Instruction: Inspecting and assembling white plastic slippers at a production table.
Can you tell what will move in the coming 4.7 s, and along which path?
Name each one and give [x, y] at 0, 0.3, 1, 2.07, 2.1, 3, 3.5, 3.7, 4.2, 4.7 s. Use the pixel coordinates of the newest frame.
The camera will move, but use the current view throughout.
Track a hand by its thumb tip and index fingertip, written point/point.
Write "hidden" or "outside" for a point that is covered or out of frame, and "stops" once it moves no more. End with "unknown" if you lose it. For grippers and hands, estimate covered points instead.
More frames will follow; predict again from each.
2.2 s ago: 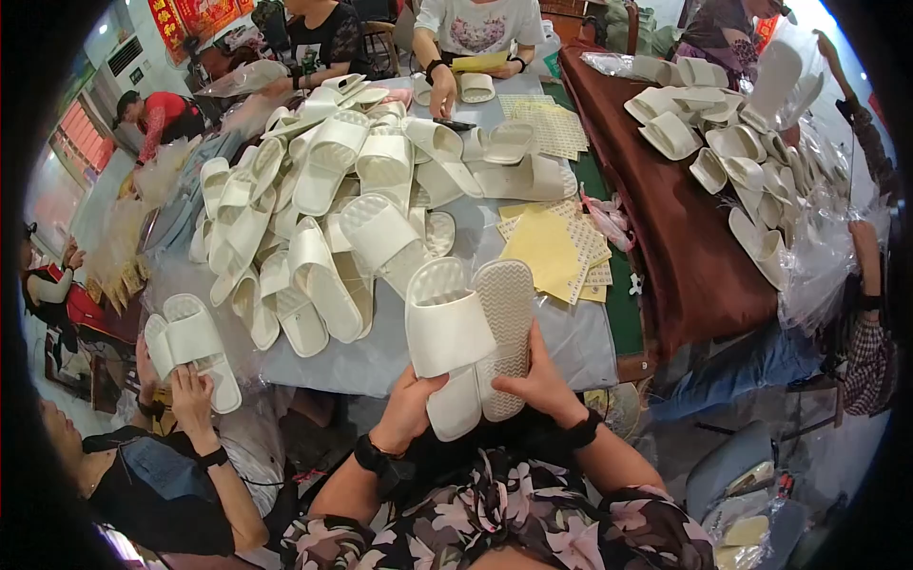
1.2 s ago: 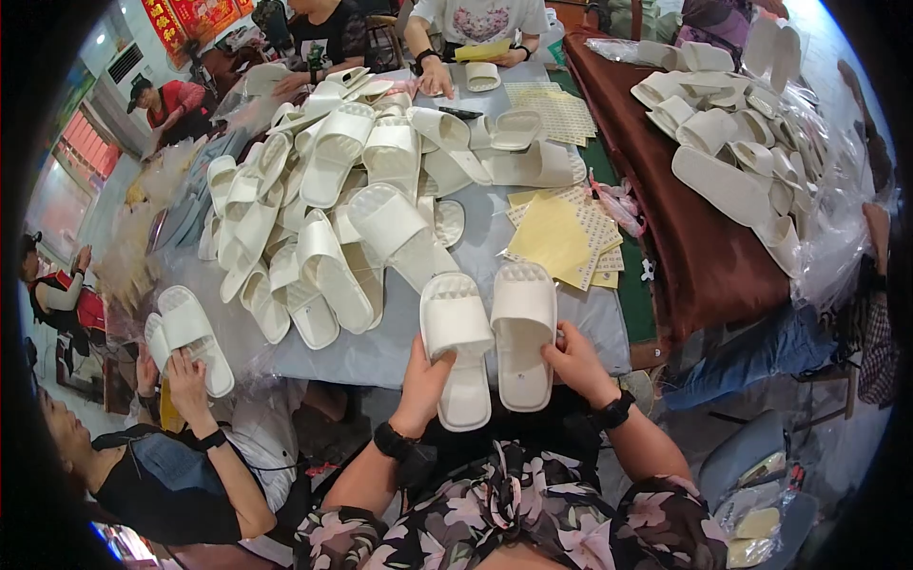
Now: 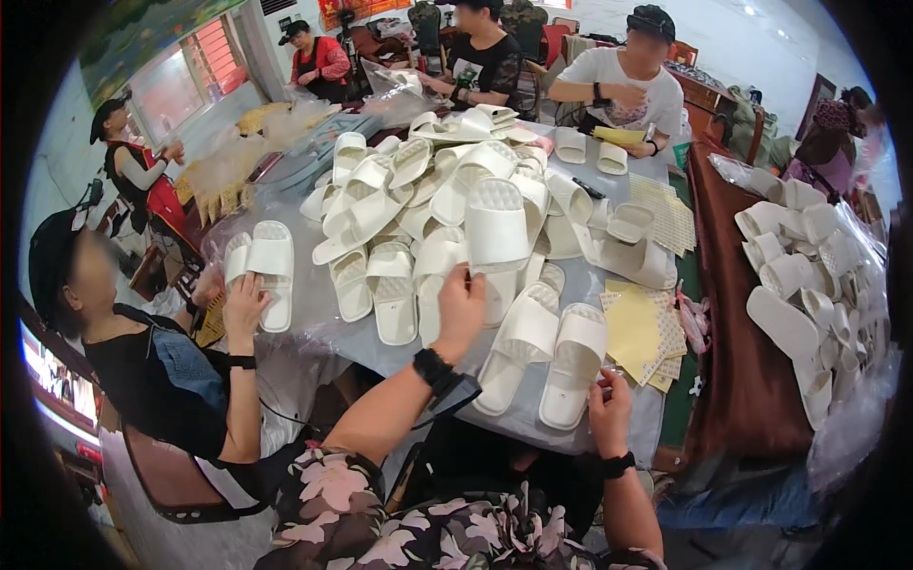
white plastic slipper: [519, 346] [519, 346] [519, 346] [519, 367] [520, 367] [514, 348] stops
white plastic slipper: [495, 245] [428, 282] [434, 247] [454, 288] stops
left hand: [480, 274]/[477, 268] [409, 293]/[407, 291] [414, 257]/[406, 234] [503, 373]/[499, 334] [504, 370]/[501, 332] [538, 442]/[582, 405] [367, 539]/[544, 550] [386, 569]/[562, 569] [533, 459]/[564, 409] [533, 419]/[550, 398]
right hand: [594, 388]/[602, 373] [595, 386]/[600, 371] [601, 392]/[604, 381] [583, 388]/[596, 373] [584, 386]/[598, 371] [596, 384]/[603, 376] [601, 384]/[603, 376] [610, 385]/[613, 378] [597, 393]/[598, 384] [564, 416]/[566, 407]

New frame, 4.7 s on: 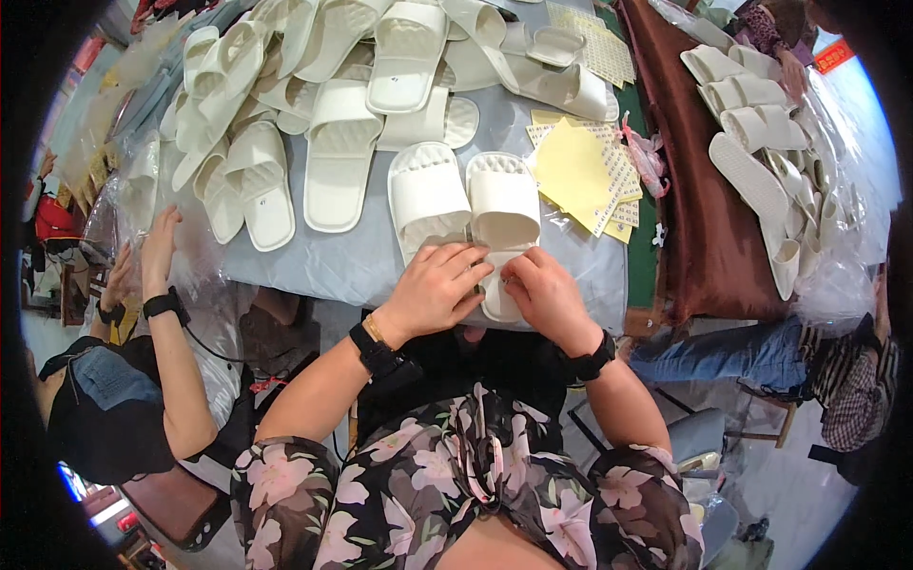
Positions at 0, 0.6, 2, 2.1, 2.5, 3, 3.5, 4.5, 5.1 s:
left hand: [475, 296]/[490, 267] [477, 294]/[489, 267] [471, 296]/[482, 267] [472, 294]/[484, 267] [468, 294]/[481, 266] [466, 292]/[477, 265] [489, 315]/[495, 268] [499, 321]/[500, 271] unknown
right hand: [512, 286]/[512, 275] [513, 287]/[511, 276] [643, 282]/[642, 290] [651, 309]/[652, 315] [651, 328]/[649, 329] [651, 317]/[655, 311] [639, 335]/[642, 340] [593, 214]/[596, 212] [596, 228]/[598, 224]

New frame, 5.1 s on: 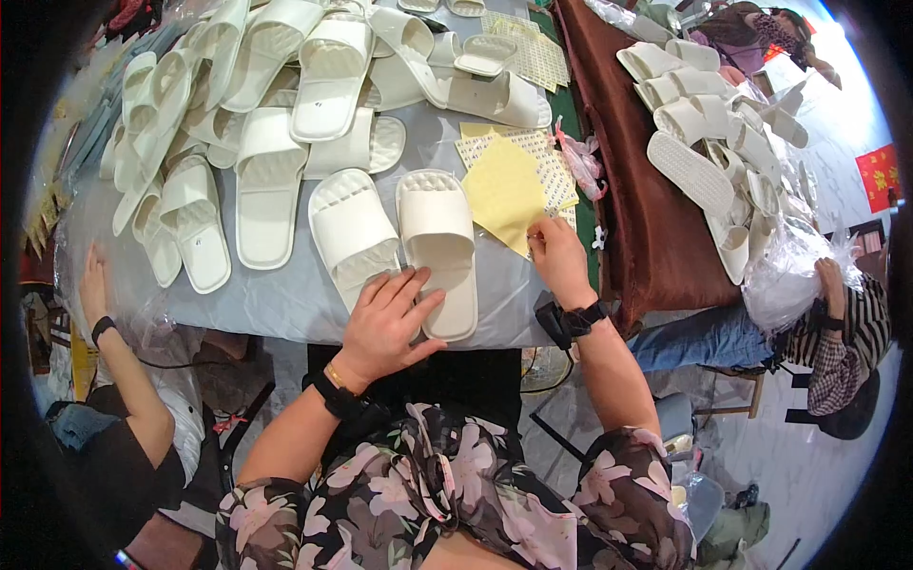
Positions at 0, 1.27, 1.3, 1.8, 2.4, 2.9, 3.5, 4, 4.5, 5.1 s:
white plastic slipper: [355, 239] [355, 239] [355, 239] [355, 239] [354, 245] [360, 239] [181, 57] [251, 11] [251, 11] hidden
white plastic slipper: [437, 252] [437, 252] [437, 252] [437, 252] [437, 252] [436, 251] [259, 45] outside stops
right hand: [534, 238]/[535, 234] [461, 291]/[462, 292] [457, 291]/[458, 292] [452, 279]/[461, 273] [477, 276]/[484, 270] [487, 276]/[489, 271] [489, 275]/[490, 272] [490, 279]/[492, 277] [589, 241]/[584, 235] [692, 181]/[684, 183]

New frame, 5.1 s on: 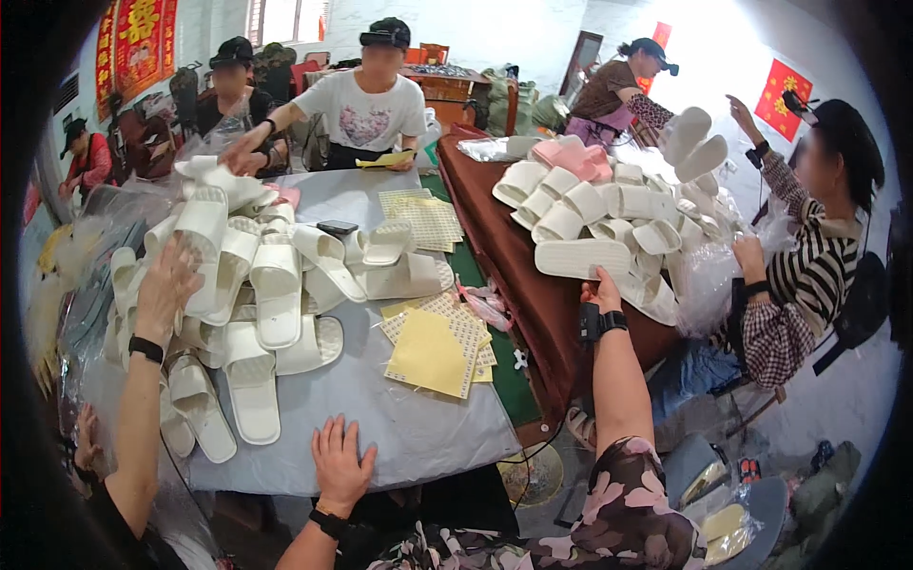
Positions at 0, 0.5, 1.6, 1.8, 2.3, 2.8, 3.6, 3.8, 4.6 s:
white plastic slipper: [583, 258] [580, 262] [547, 353] [478, 379] [430, 416] [437, 412] [348, 411] [349, 411] [336, 424]
white plastic slipper: [645, 294] [645, 294] [436, 372] [368, 419] [362, 445] [368, 449] [389, 450] [386, 451] [384, 416]
right hand: [595, 263]/[590, 268] [609, 255]/[610, 256] [604, 290]/[577, 258] [503, 326]/[477, 308] [453, 392]/[467, 363] [421, 447]/[449, 384] [425, 444]/[431, 418] [394, 466]/[407, 417] [401, 401]/[384, 372]

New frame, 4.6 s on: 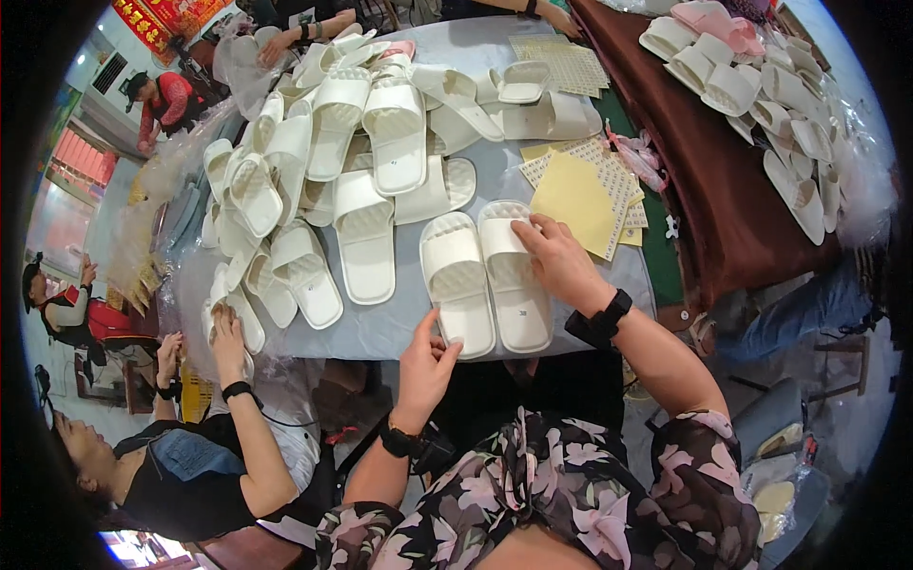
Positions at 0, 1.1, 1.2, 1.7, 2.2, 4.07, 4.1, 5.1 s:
white plastic slipper: [456, 284] [448, 265] stops
left hand: [460, 343]/[436, 313] [524, 343]/[506, 297] stops
right hand: [535, 260]/[520, 224] [618, 224]/[620, 206] [623, 224]/[628, 209] [650, 210]/[652, 205] [637, 229]/[640, 228] [537, 298]/[536, 292] [537, 298]/[536, 292] [535, 300]/[535, 279]

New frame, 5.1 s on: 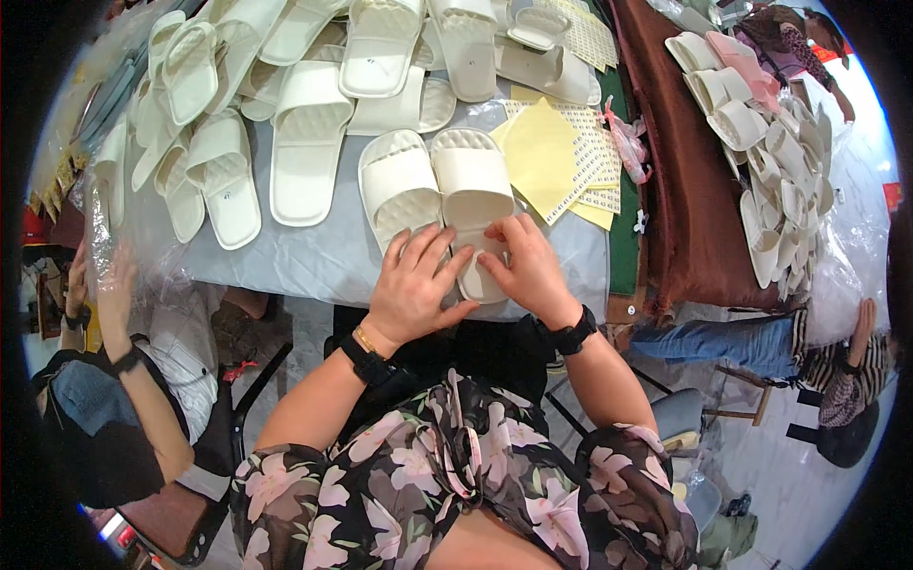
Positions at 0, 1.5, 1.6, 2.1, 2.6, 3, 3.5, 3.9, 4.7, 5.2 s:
white plastic slipper: [401, 195] [319, 123] [274, 37] [320, 1] stops
white plastic slipper: [475, 207] [417, 154] [363, 61] [382, 32] stops
yellow sticker sheets: [545, 155] [545, 155] [545, 155] [545, 155] [538, 155] [539, 156] [581, 165] [561, 153] stops
left hand: [471, 302]/[467, 250] [433, 166]/[377, 133] [384, 48]/[313, 41] [392, 172]/[383, 129] [431, 255]/[425, 219] [433, 255]/[427, 217] [432, 253]/[426, 217] [433, 254]/[425, 217] [419, 251]/[416, 217] [423, 251]/[419, 215]
right hand: [489, 256]/[495, 233] [525, 244]/[524, 240] [523, 244]/[522, 240] [512, 245]/[511, 238] [557, 213]/[570, 205] [558, 210]/[557, 200] [570, 217]/[566, 206] [533, 205]/[531, 188] [665, 210]/[671, 198] [756, 258]/[768, 278]

